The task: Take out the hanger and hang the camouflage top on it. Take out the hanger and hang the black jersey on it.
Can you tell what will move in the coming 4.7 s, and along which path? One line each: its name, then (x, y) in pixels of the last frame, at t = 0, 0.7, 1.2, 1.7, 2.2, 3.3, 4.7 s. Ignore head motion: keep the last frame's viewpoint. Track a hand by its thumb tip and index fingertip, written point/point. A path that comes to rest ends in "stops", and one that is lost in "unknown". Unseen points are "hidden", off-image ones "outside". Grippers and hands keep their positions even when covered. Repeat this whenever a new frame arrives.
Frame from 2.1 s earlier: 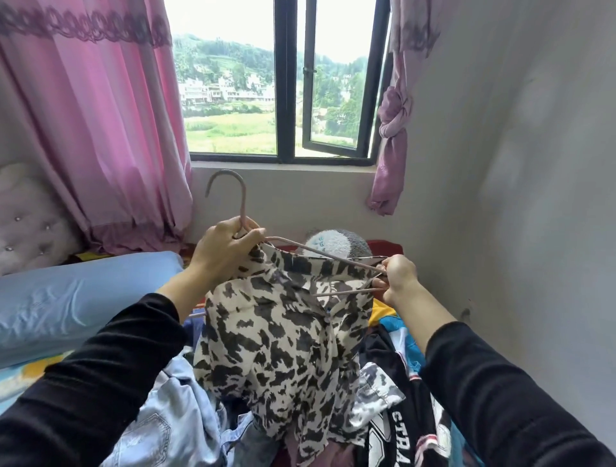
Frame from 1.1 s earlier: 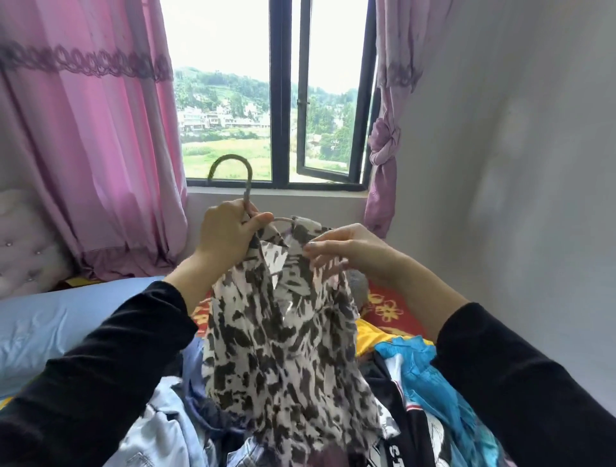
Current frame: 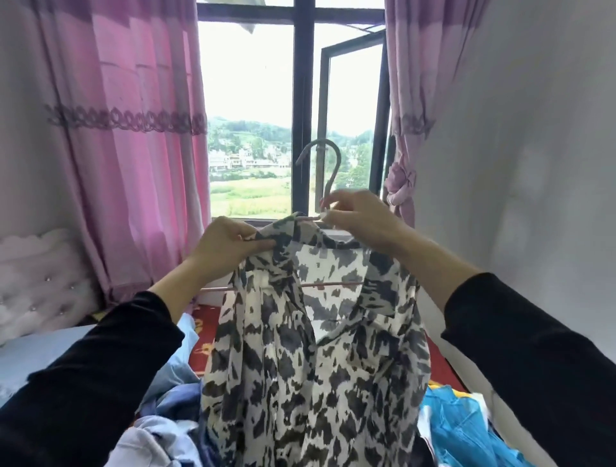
camouflage top: (318, 361) (237, 464) hidden hidden hidden hidden hidden
pink hanger: (322, 220) (232, 246) hidden hidden hidden hidden hidden
left hand: (276, 244)/(268, 249) (104, 315)/(111, 313) unknown
right hand: (319, 216)/(320, 217) (209, 220)/(219, 234) unknown

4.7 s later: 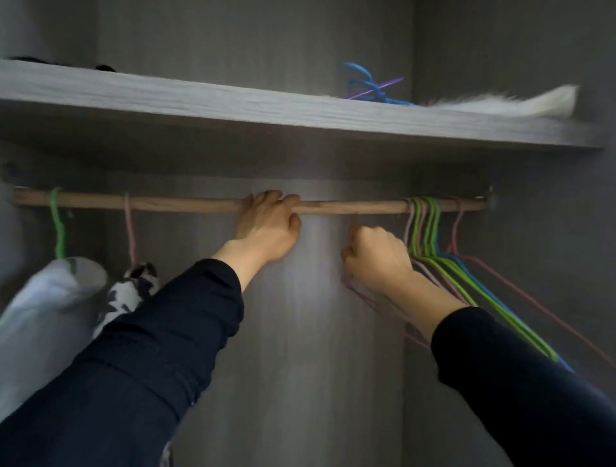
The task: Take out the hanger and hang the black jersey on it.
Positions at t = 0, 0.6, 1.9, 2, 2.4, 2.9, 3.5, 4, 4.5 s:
pink hanger: (408, 246) (408, 246) outside outside hidden hidden hidden hidden hidden
left hand: (293, 211)/(296, 192) (317, 221)/(315, 193) outside outside unknown
right hand: (350, 246)/(355, 244) (418, 268)/(415, 256) outside outside unknown

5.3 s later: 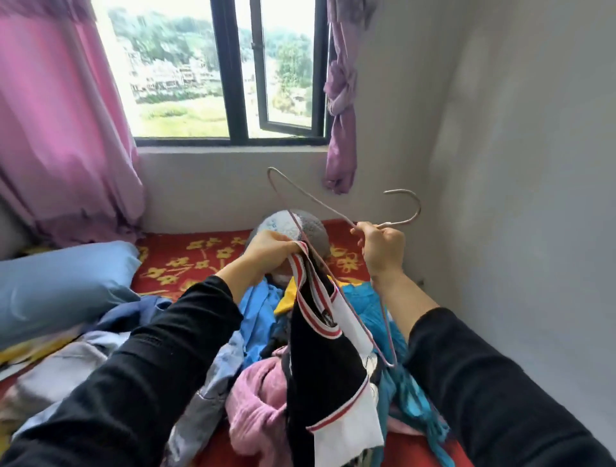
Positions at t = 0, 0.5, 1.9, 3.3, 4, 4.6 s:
pink hanger: (342, 241) (303, 153) (260, 188) outside hidden hidden
black number 23 jersey: (327, 361) (256, 322) (212, 304) (76, 322) hidden hidden
left hand: (299, 251)/(297, 257) (229, 196)/(233, 211) (134, 163)/(132, 190) outside unknown
right hand: (357, 226)/(349, 238) (335, 143)/(322, 143) (247, 175)/(248, 194) (124, 119)/(133, 135) unknown

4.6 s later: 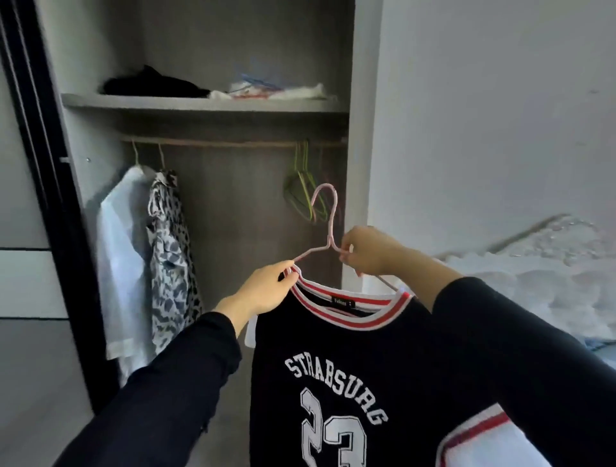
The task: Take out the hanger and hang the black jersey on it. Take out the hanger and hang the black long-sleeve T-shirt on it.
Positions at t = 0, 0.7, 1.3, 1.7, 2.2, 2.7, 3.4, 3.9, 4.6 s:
pink hanger: (330, 248) (203, 182) (184, 155) (176, 164) (183, 160) (183, 160) (183, 160) (183, 160) hidden
black number 23 jersey: (342, 395) (201, 237) (172, 197) (169, 202) (184, 203) (184, 203) (184, 203) (184, 203) hidden
green hanger: (302, 183) (302, 183) (302, 183) (302, 183) (302, 183) (302, 183) (286, 173) (301, 212) (574, 444)
left hand: (296, 269)/(296, 261) (193, 189)/(194, 185) (179, 149)/(186, 134) (177, 150)/(182, 134) (219, 148)/(222, 136) (249, 157)/(250, 139) (249, 157)/(250, 138) (274, 191)/(276, 176) (485, 347)/(499, 327)
right hand: (343, 254)/(344, 261) (228, 193)/(224, 197) (202, 161)/(205, 161) (191, 171)/(197, 177) (237, 170)/(244, 173) (298, 174)/(303, 170) (278, 160)/(278, 169) (291, 199)/(288, 204) (575, 428)/(575, 448)

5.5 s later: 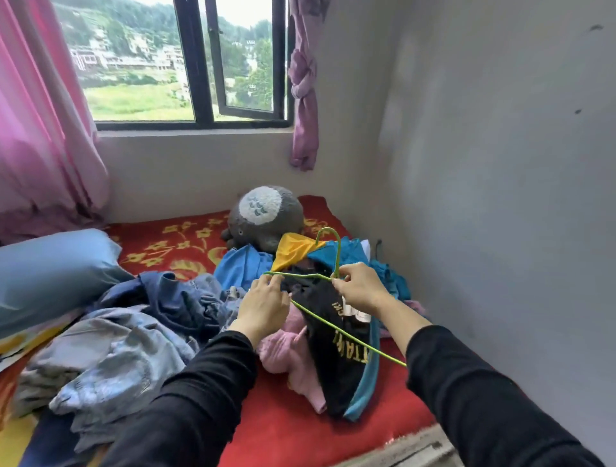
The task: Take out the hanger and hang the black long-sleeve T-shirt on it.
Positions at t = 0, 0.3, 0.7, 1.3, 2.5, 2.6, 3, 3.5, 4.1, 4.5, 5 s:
green hanger: (335, 289) (361, 264) (358, 276) (358, 293) (323, 124) (321, 138) (319, 141) (344, 99) (339, 135) (333, 112) (314, 150)
black and teal long-sleeve T-shirt: (339, 347) (339, 347) (339, 347) (345, 298) (326, 175) (319, 181) (322, 182) (314, 160) (318, 184) (312, 198) (315, 182)
left hand: (283, 290)/(281, 277) (316, 286)/(311, 282) (318, 312)/(302, 316) (327, 281)/(326, 283) (297, 103)/(298, 104) (292, 114)/(294, 117) (293, 103)/(294, 98) (249, 88)/(248, 87) (265, 133)/(261, 138) (289, 146)/(288, 149) (275, 138)/(275, 141)
right hand: (335, 279)/(337, 290) (362, 259)/(360, 265) (360, 271)/(356, 274) (353, 295)/(352, 291) (309, 128)/(312, 133) (308, 147)/(308, 144) (310, 151)/(315, 155) (338, 106)/(344, 107) (326, 138)/(338, 145) (349, 108)/(354, 114) (330, 149)/(334, 159)

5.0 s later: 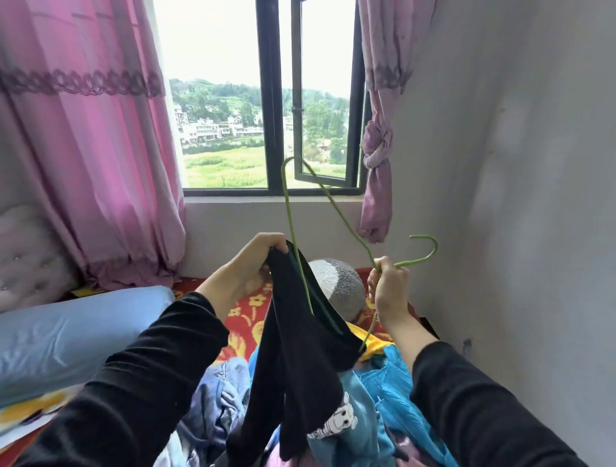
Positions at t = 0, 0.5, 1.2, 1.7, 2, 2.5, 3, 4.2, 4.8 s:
green hanger: (351, 265) (375, 262) (360, 216) (320, 171) (243, 136) outside hidden hidden hidden
black and teal long-sleeve T-shirt: (308, 366) (323, 359) (326, 344) (304, 314) (241, 315) outside hidden hidden hidden
left hand: (289, 255)/(291, 257) (253, 252)/(251, 264) (273, 208)/(270, 225) (237, 186)/(225, 206) (132, 163)/(127, 189) outside unknown
right hand: (376, 263)/(377, 282) (379, 255)/(394, 277) (348, 199)/(362, 225) (314, 150)/(322, 178) (330, 135)/(325, 179) (79, 170)/(101, 167) unknown

